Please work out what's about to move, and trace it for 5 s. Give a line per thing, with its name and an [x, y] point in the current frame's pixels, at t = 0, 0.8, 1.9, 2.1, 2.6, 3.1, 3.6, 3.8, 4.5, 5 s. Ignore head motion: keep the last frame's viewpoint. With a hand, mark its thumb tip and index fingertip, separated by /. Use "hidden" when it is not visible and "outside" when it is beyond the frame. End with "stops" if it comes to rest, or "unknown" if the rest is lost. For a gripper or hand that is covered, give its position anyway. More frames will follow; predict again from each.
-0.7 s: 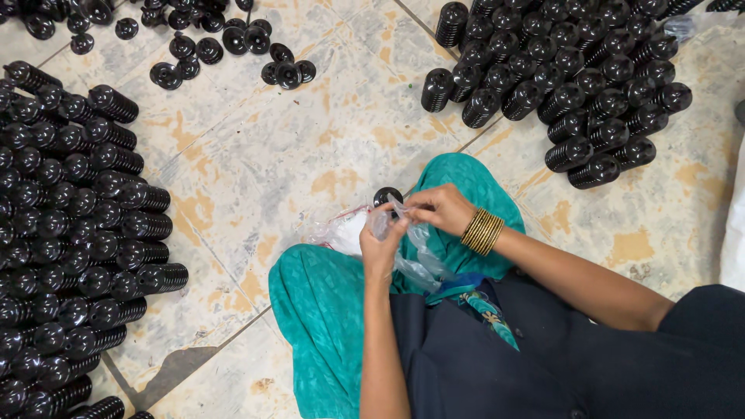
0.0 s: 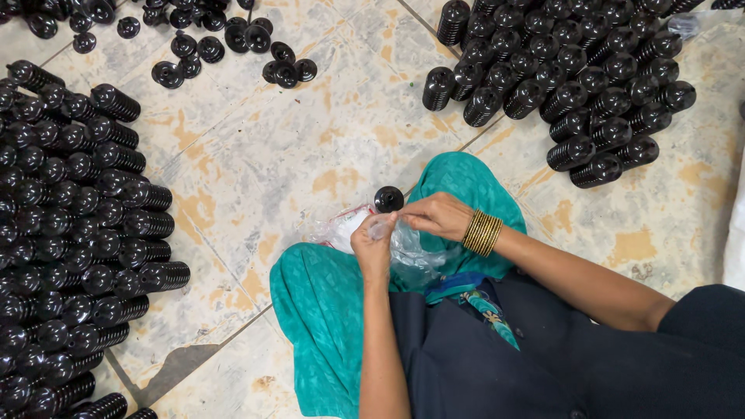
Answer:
clear plastic bag: [407, 249] [421, 257] [409, 253] [405, 258] [420, 235] [398, 224] stops
left hand: [396, 215]/[394, 219] [395, 221]/[388, 224] [388, 215]/[393, 220] [385, 210]/[391, 217] [388, 211]/[388, 213] [369, 197]/[358, 196] [361, 193]/[357, 191] [361, 192]/[358, 190] [362, 192]/[365, 195] [366, 190]/[365, 191]
right hand: [406, 222]/[403, 218] [407, 214]/[402, 211] [411, 217]/[405, 211] [409, 219]/[406, 214] [410, 186]/[400, 180] [391, 182]/[377, 178] [385, 188]/[370, 184] [387, 193]/[373, 187] [394, 191]/[374, 187] [392, 189]/[383, 186]

